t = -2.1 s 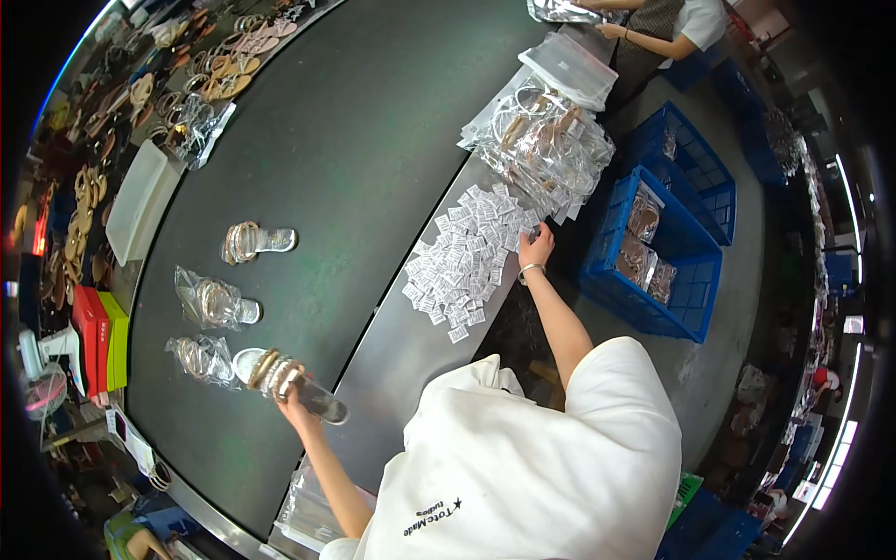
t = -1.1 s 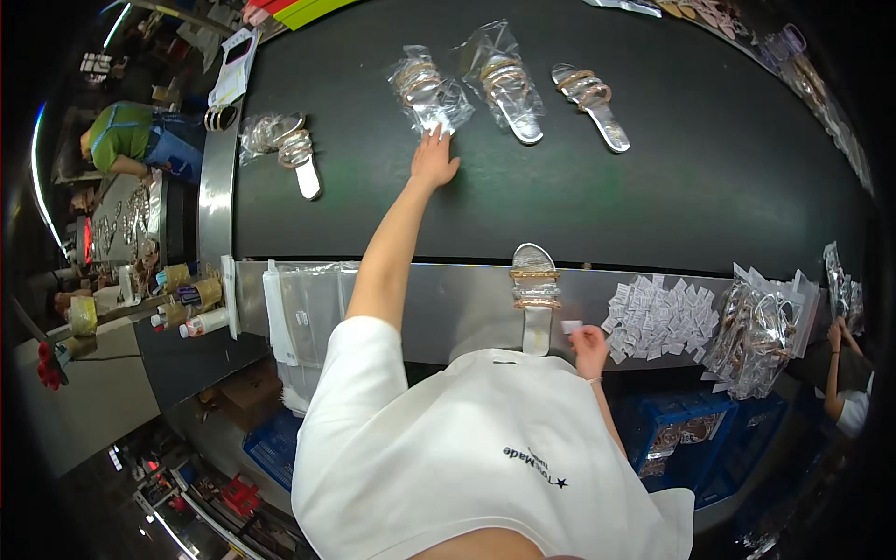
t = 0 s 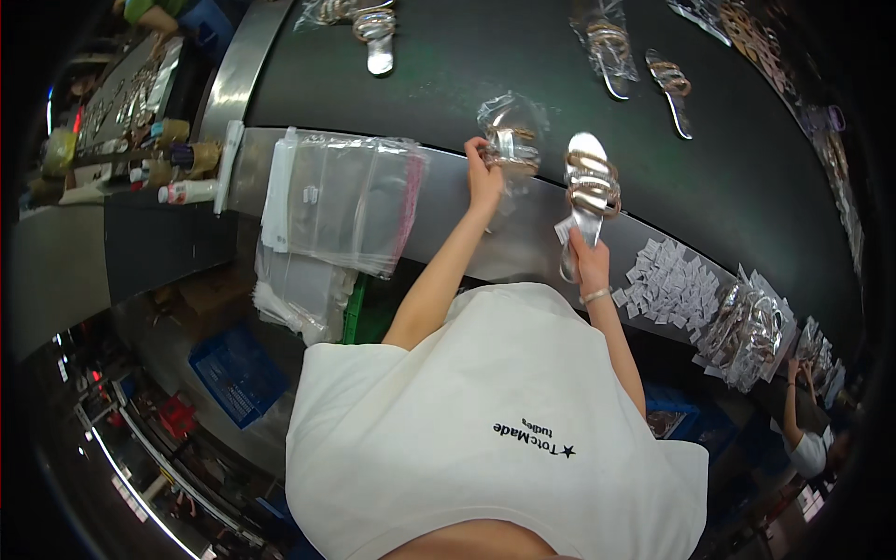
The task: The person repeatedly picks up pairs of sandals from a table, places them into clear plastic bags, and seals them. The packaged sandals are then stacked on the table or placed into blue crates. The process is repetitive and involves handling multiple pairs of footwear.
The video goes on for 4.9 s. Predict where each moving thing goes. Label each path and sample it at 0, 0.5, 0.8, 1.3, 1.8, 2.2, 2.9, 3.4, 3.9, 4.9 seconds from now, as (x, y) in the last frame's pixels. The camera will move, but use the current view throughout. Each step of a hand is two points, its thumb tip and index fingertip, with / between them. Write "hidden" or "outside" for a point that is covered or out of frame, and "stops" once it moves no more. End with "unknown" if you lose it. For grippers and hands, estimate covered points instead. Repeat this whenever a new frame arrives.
silver strappy sandal: (588, 196) (449, 193) (451, 202) (442, 210) (528, 137) (640, 140) (601, 187) (599, 202) (598, 203) (778, 372)
plastic-wrapped silver sandal: (510, 154) (419, 213) (416, 221) (413, 231) (477, 151) (566, 134) (548, 182) (549, 185) (546, 179) (806, 352)
small white desiccant packet: (566, 230) (462, 233) (463, 229) hidden hidden hidden hidden hidden hidden hidden
clear plastic bag with white header: (343, 197) (329, 198) (345, 196) (355, 205) (488, 117) (605, 146) (570, 184) (572, 198) (574, 195) (793, 368)
left hand: (498, 159)/(485, 142) (375, 196)/(375, 190) (357, 195)/(357, 191) (394, 222)/(396, 208) (525, 263)/(524, 236) (544, 271)/(542, 269) (538, 237)/(540, 233) (514, 242)/(523, 252) (506, 242)/(520, 239) (721, 263)/(750, 244)
right hand: (568, 229)/(567, 232) (469, 231)/(481, 203) (461, 235)/(481, 219) (440, 239)/(457, 228) (519, 184)/(540, 180) (608, 173)/(612, 171) (583, 234)/(591, 219) (539, 285)/(546, 281) (611, 285)/(602, 269) (771, 311)/(772, 308)

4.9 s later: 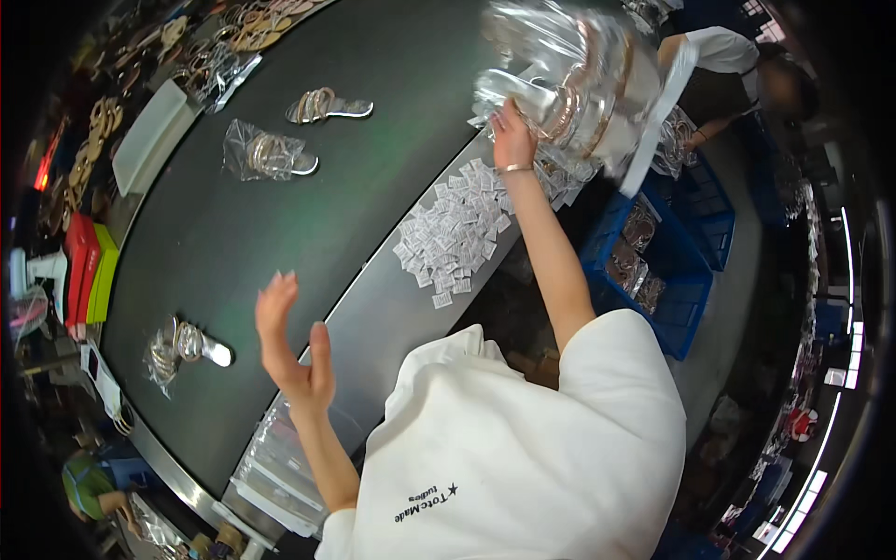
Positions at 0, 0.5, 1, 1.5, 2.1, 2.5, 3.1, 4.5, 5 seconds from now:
silver strappy sandal: (588, 106) (567, 119) stops
clear plastic bag with white header: (585, 84) (558, 118) stops
silver strappy sandal: (200, 344) (200, 344) (196, 341) (298, 342) (347, 343) (343, 341) (357, 337) (358, 346) (369, 320)
plastic-wrapped silver sandal: (164, 358) (164, 358) (164, 358) (164, 358) (164, 358) (164, 358) (164, 358) (199, 324) (320, 344)
small white desiccant packet: hidden hidden hidden (420, 308) (439, 318) (384, 354) (392, 340) (382, 365) (385, 353)
left hand: (309, 322)/(284, 287) (249, 351)/(236, 336) (230, 335)/(212, 329) (334, 342)/(320, 333) (394, 371)/(381, 347) (377, 373)/(364, 359) (386, 366)/(387, 356) (199, 342)/(196, 338) (308, 381)/(305, 377)
right hand: (505, 108)/(504, 104) (543, 95)/(527, 102) (463, 263)/(469, 261) (420, 304)/(423, 294) (438, 314)/(437, 311) (384, 352)/(388, 344) (392, 338)/(397, 334) (383, 360)/(395, 344) (379, 347)/(394, 337)

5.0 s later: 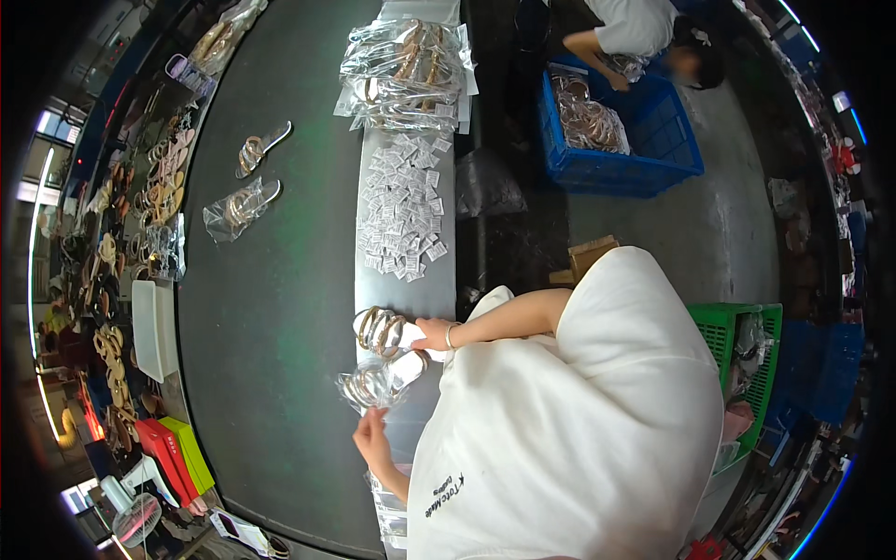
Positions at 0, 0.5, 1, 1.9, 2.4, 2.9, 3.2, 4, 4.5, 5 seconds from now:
silver strappy sandal: (396, 333) (383, 332) (371, 406) (383, 397) (305, 391) (294, 382) (352, 376) (354, 373) (350, 370) (396, 355)
plastic-wrapped silver sandal: (382, 381) (376, 400) (379, 454) (388, 428) (322, 438) (318, 426) (375, 400) (367, 406) (359, 410) (395, 395)
small white desiccant packet: (420, 349) (413, 337) (414, 386) (395, 388) hidden hidden hidden hidden hidden hidden
clear plastic bag with white header: (391, 511) (391, 511) (391, 511) (350, 447) (281, 410) (303, 435) (359, 394) (366, 398) (355, 398) (391, 379)
left hand: (371, 413)/(369, 412) (382, 393)/(366, 404) (403, 446)/(393, 450) (379, 445)/(371, 443) (356, 434)/(345, 433) (382, 412)/(364, 411) (405, 377)/(403, 374) (426, 423)/(429, 410) (412, 428)/(409, 423) (400, 430)/(420, 412)
right hand: (412, 348)/(421, 331) (413, 334)/(421, 313) (410, 388)/(400, 374) (403, 390)/(404, 374) (340, 373)/(343, 368) (330, 385)/(337, 375) (394, 361)/(365, 348) (475, 275)/(470, 269) (401, 352)/(395, 358) (404, 336)/(421, 344)

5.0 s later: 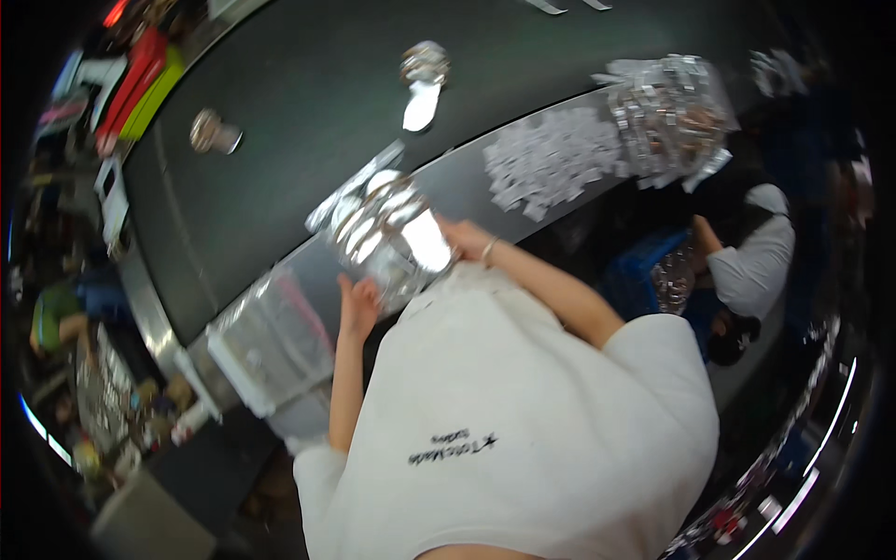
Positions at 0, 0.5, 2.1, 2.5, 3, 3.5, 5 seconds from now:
silver strappy sandal: (410, 224) (423, 197) (447, 177) (724, 119) (672, 84) (672, 84) hidden
plastic-wrapped silver sandal: (368, 246) (378, 221) (403, 190) (692, 80) hidden hidden hidden
clear plastic bag with white header: (384, 232) (396, 201) (415, 176) (696, 95) (663, 97) stops
silver strappy sandal: (423, 84) (423, 84) (423, 84) (423, 84) (423, 84) (489, 68) (431, 178)
left hand: (340, 275)/(369, 282) (383, 269)/(359, 249) (405, 225)/(416, 236) (568, 211)/(589, 194) unknown
right hand: (436, 222)/(435, 241) (439, 200)/(446, 215) (491, 195)/(469, 198) (735, 154)/(730, 146) (729, 151)/(746, 168) (472, 91)/(501, 73) (464, 188)/(470, 174)

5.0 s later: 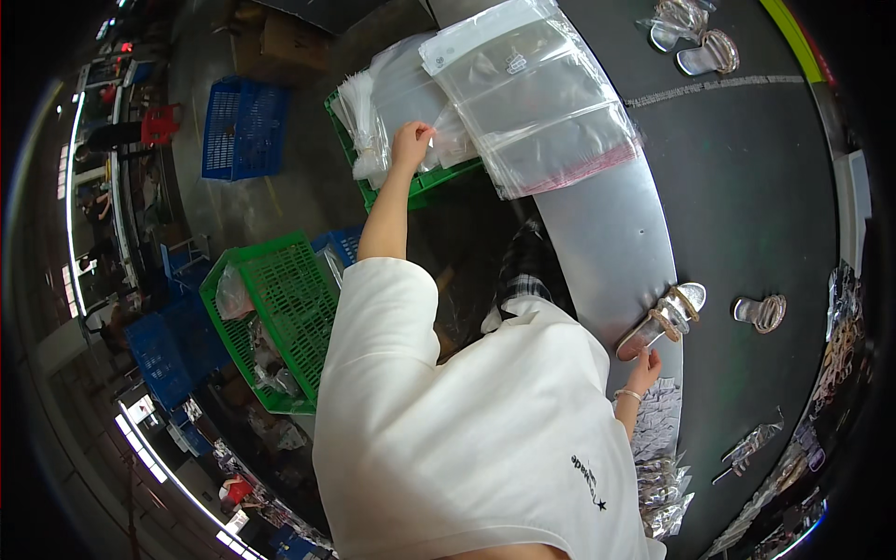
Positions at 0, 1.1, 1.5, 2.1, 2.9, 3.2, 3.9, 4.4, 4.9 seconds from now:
silver strappy sandal: (662, 321) hidden hidden hidden (676, 322) (676, 322) (676, 322) (671, 330) (642, 341)
thin clear plastic sleeve: (413, 105) (410, 104) (403, 95) (186, 131) (569, 188) (591, 235) (616, 285) (625, 290) (633, 322)
left hand: (437, 135)/(427, 131) (448, 118)/(449, 117) (351, 82)/(356, 85) (134, 180)/(140, 172) (564, 177)/(566, 188) (603, 203)/(599, 211) (622, 246)/(608, 255) (644, 247)/(648, 257) (650, 324)/(658, 322)
right hand: (646, 347)/(652, 349) (465, 156)/(444, 123) (473, 160)/(452, 129) (469, 151)/(452, 130) (567, 187)/(584, 169) (595, 222)/(609, 216) (638, 293)/(634, 299) (630, 337)/(639, 337) (612, 362)/(632, 352)

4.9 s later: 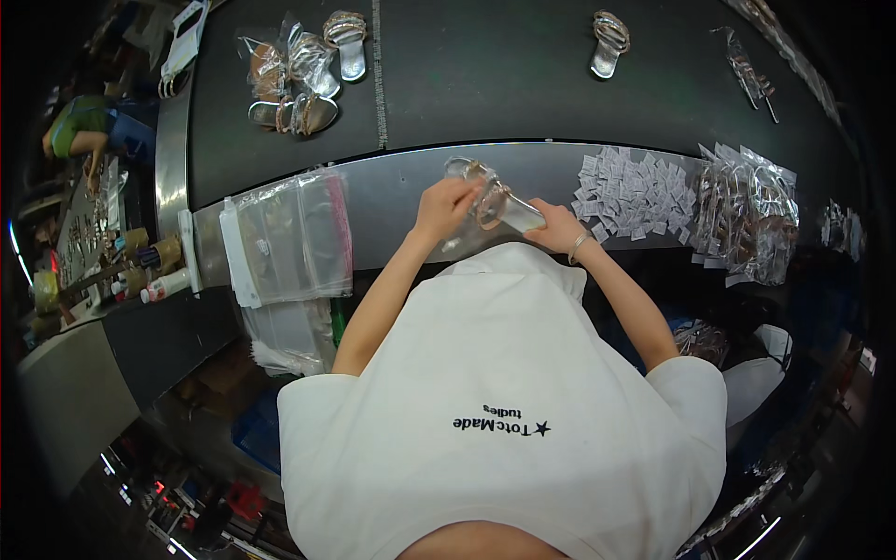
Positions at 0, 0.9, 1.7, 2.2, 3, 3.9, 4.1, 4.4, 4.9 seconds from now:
silver strappy sandal: (496, 200) (463, 175) (383, 181) (327, 192) (341, 289) (372, 161) (398, 104) (442, 74) (463, 165)
thin clear plastic sleeve: (469, 210) (463, 205) (408, 209) (371, 212) (374, 287) (386, 174) (442, 153) (471, 115) (468, 182)
silver strappy sandal: (608, 43) (608, 43) (595, 43) (365, 143) (354, 246) (417, 118) (476, 79) (521, 49) (517, 157)
small white desiccant packet: hidden (602, 154) (493, 164) (399, 183) (378, 244) (473, 149) (505, 121) hidden hidden
clear plastic bag with white header: (287, 238) (287, 238) (287, 238) (277, 247) (292, 235) (347, 120) (414, 68) (482, 80) (488, 160)
left hand: (479, 189)/(481, 178) (418, 164)/(448, 153) (370, 191)/(374, 182) (315, 220)/(323, 207) (303, 243)/(303, 237) (451, 196)/(460, 188) (390, 159)/(388, 147) (457, 198)/(468, 173) (489, 217)/(481, 205)
right hand: (526, 232)/(527, 204) (586, 170)/(590, 159) (585, 61)/(587, 60) (392, 191)/(392, 170) (375, 245)/(378, 225) (449, 154)/(454, 142) (495, 119)/(490, 118) (518, 99)/(509, 110) (510, 181)/(529, 161)

